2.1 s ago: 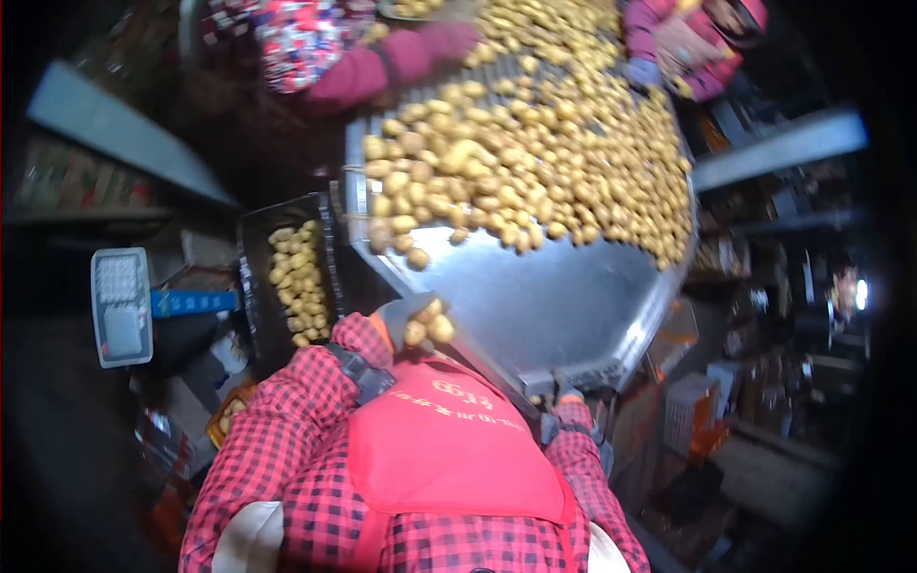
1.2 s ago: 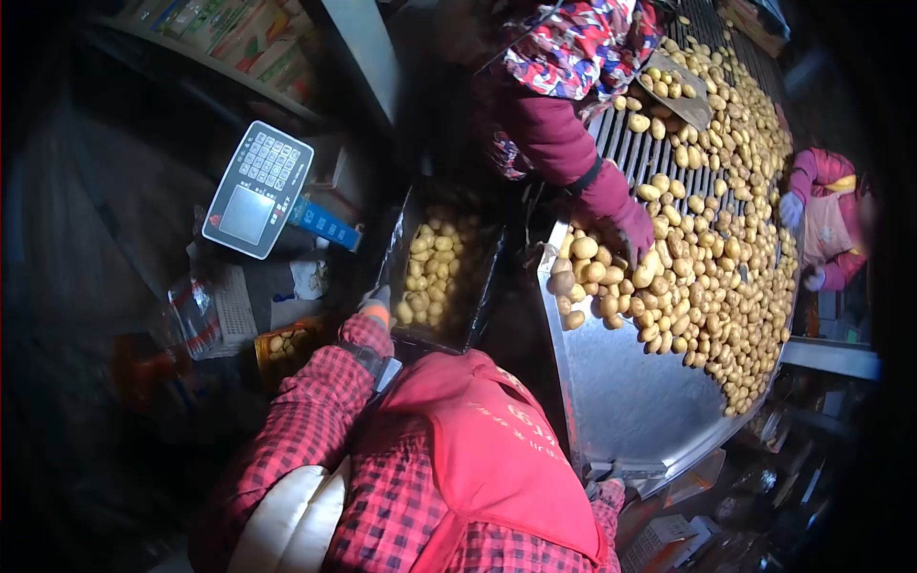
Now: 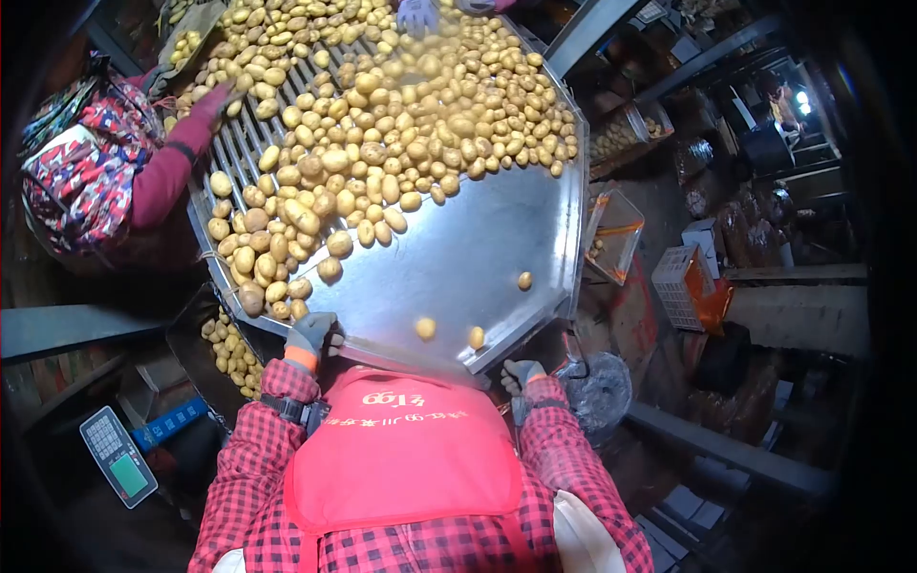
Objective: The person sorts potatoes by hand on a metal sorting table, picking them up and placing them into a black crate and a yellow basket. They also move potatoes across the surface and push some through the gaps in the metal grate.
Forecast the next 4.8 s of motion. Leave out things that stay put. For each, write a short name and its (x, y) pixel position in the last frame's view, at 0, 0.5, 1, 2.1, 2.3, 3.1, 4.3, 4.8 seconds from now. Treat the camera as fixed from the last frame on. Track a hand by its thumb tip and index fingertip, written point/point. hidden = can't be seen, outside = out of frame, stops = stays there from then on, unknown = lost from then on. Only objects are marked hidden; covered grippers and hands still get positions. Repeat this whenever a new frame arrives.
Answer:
pile of yellow potatoes: (430, 158) (430, 158) (430, 158) (412, 162) (407, 198) (517, 128) (512, 158) (540, 194)
left hand: (332, 316)/(337, 324) (327, 314)/(335, 324) (336, 299)/(335, 295) (416, 134)/(402, 111) (421, 162)/(419, 136) (526, 103)/(519, 89) (538, 102)/(527, 100) (548, 124)/(541, 125)
right hand: (504, 353)/(501, 369) (518, 313)/(515, 341) (522, 282)/(525, 288) (420, 133)/(435, 110) (431, 164)/(444, 144) (565, 229)/(583, 238) (564, 229)/(574, 241) (563, 225)/(573, 239)

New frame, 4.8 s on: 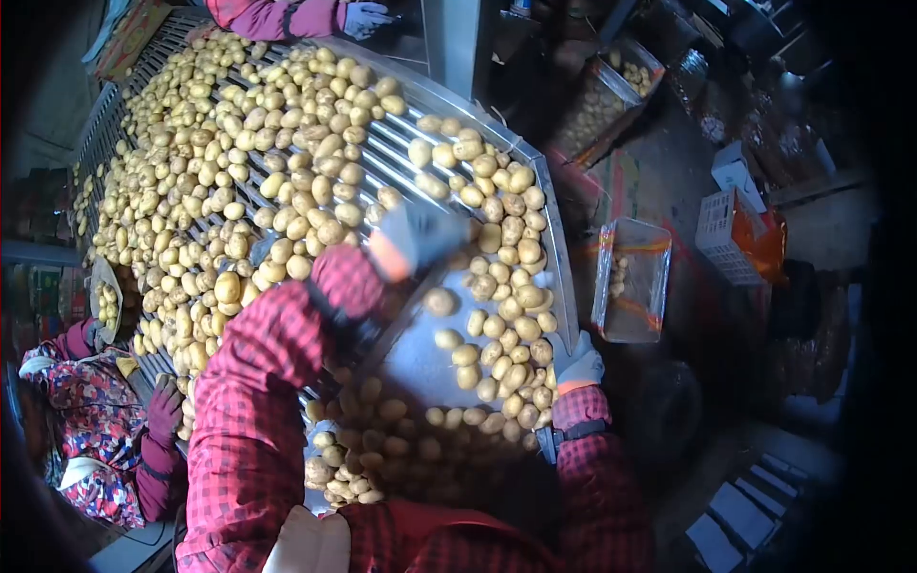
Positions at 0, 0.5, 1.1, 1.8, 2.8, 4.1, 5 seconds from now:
pile of yellow potatoes: (494, 329) (505, 326) (513, 352) (468, 430) (435, 434) stops
left hand: (457, 241)/(450, 239) (501, 202)/(501, 179) (554, 206)/(525, 182) (425, 407)/(426, 384) (349, 497)/(340, 482) (347, 496)/(337, 485) (340, 493)/(331, 484)
right hand: (548, 337)/(572, 338) (548, 337)/(576, 333) (551, 338)/(577, 332) (555, 339)/(582, 321) (451, 361)/(444, 339) (443, 329)/(434, 320) (384, 322)/(379, 314)

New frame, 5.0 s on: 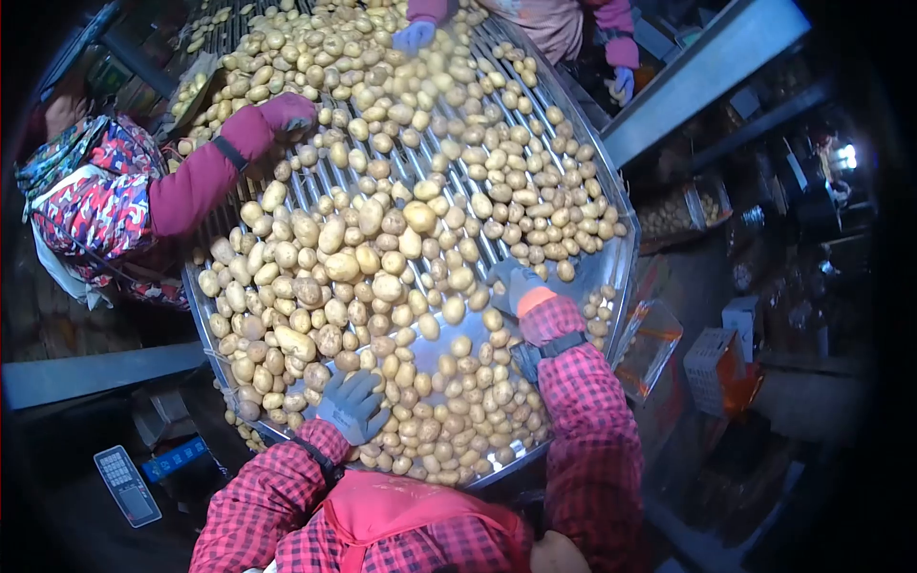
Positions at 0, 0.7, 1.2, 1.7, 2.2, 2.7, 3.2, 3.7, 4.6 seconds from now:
pile of yellow potatoes: (451, 401) (462, 404) (462, 404) (462, 404) (462, 404) (462, 404) (419, 418) (419, 432) (419, 432)
left hand: (384, 410)/(379, 397) (388, 411)/(382, 400) (389, 412)/(383, 400) (385, 409)/(381, 395) (383, 410)/(379, 398) (370, 435)/(368, 417) (312, 436)/(309, 426) (315, 428)/(307, 412) (312, 424)/(303, 416)
right hand: (498, 280)/(496, 273) (545, 268)/(545, 253) (651, 303)/(665, 293) (558, 229)/(555, 220) (534, 353)/(532, 345) (544, 327)/(547, 314) (453, 410)/(451, 394) (458, 389)/(469, 377) (450, 401)/(455, 381)

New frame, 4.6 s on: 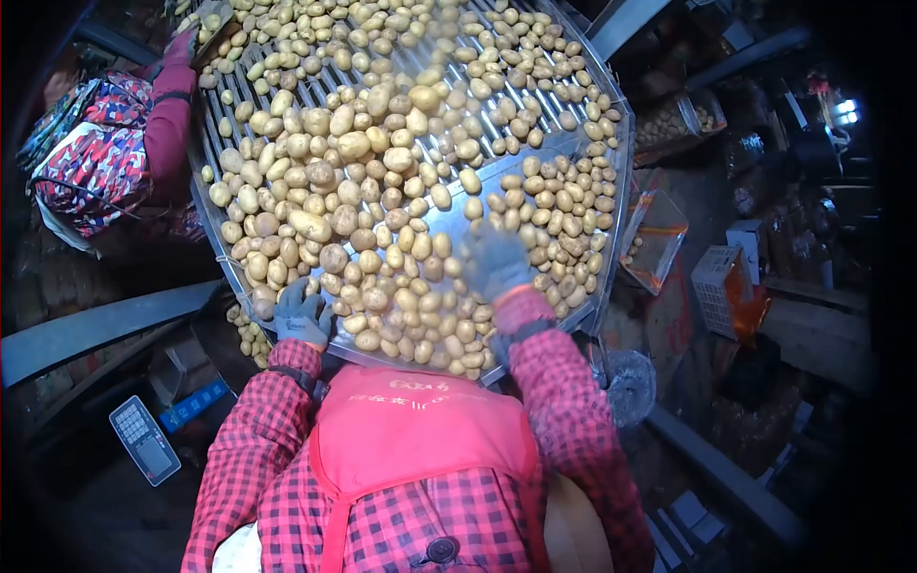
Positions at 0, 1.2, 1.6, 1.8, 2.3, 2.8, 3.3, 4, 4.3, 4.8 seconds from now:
pile of yellow potatoes: (430, 301) (430, 301) (430, 301) (430, 301) (430, 301) (430, 301) (430, 301) (460, 269) (461, 285) (460, 289)
right hand: (468, 268)/(471, 246) (527, 305)/(523, 284) (534, 290)/(530, 269) (530, 264)/(539, 248) (508, 233)/(516, 218) (534, 195)/(559, 171) (411, 232)/(411, 199) (394, 275)/(387, 262) (499, 258)/(512, 237) (404, 342)/(392, 307)

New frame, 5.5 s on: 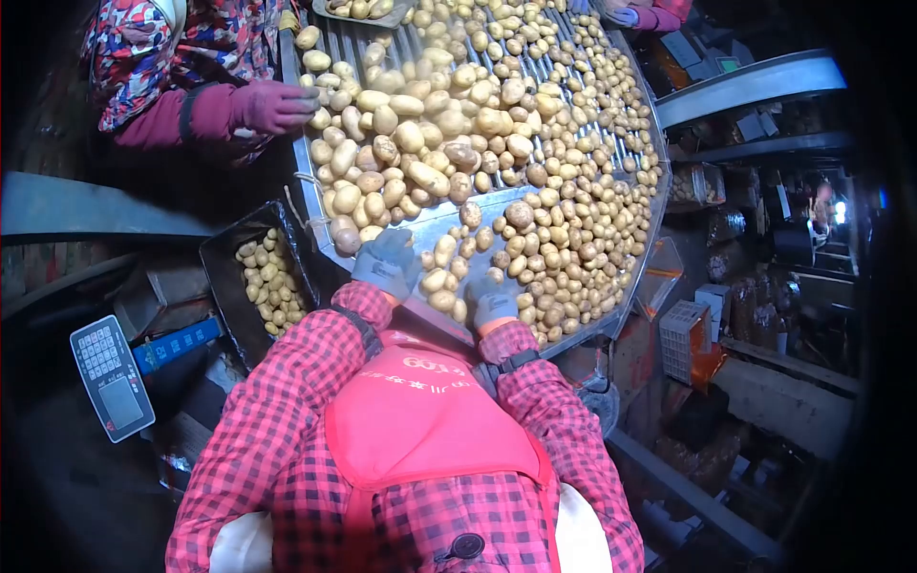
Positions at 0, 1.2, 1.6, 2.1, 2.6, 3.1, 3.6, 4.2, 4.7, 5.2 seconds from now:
pile of yellow potatoes: (552, 272) (597, 267) stops
right hand: (472, 300)/(471, 288) (527, 285)/(525, 274) (491, 311)/(490, 303) (492, 317)/(486, 310) (486, 320)/(483, 311) (581, 310)/(579, 297) (509, 319)/(504, 317) (650, 302)/(643, 301) (499, 278)/(502, 259) (550, 281)/(530, 270)

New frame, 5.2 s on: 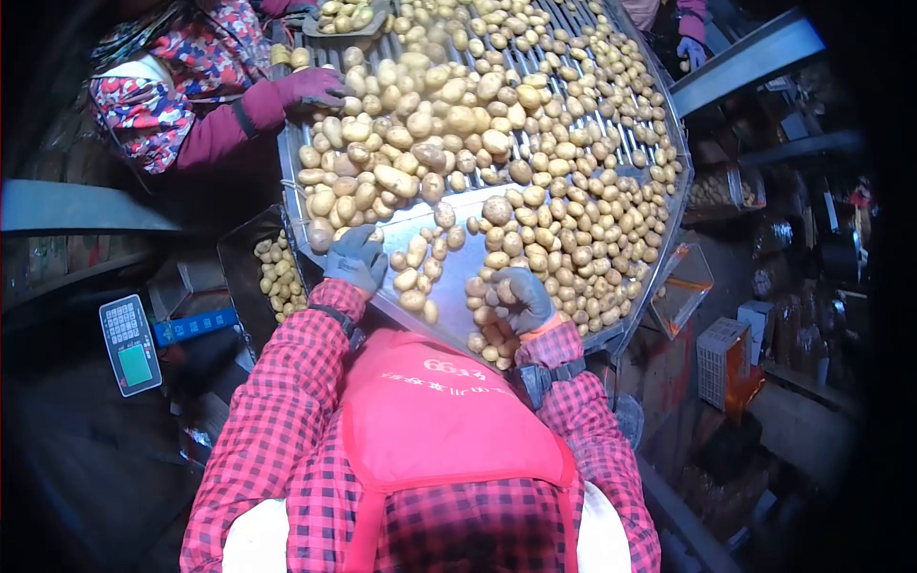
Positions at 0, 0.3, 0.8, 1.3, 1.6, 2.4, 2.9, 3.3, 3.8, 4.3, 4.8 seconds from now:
large round brownish potato: (497, 209) (497, 209) (497, 209) (485, 215) (425, 296) (366, 322) (364, 338) (321, 363) (273, 432) (278, 437) (278, 454)
large oblong yellow potato: hidden hidden hidden hidden hidden (381, 171) (374, 305) (313, 336) (252, 413) (258, 420) (262, 451)
left hand: (383, 257)/(379, 245) (385, 258)/(381, 248) (385, 257)/(380, 248) (419, 267)/(416, 256) (420, 261)/(437, 271) (376, 295)/(397, 278) (355, 293)/(379, 282) (288, 333)/(311, 321) (257, 422)/(247, 398) (254, 431)/(258, 413) (260, 466)/(258, 450)
right hand: (505, 284)/(492, 271) (501, 302)/(497, 295) (523, 259)/(496, 279) (470, 224)/(482, 204) (467, 247)/(475, 223) (397, 197)/(388, 172) (473, 160)/(483, 127) (414, 229)/(421, 204) (353, 293)/(346, 261) (359, 282)/(348, 254) (358, 277)/(345, 251)

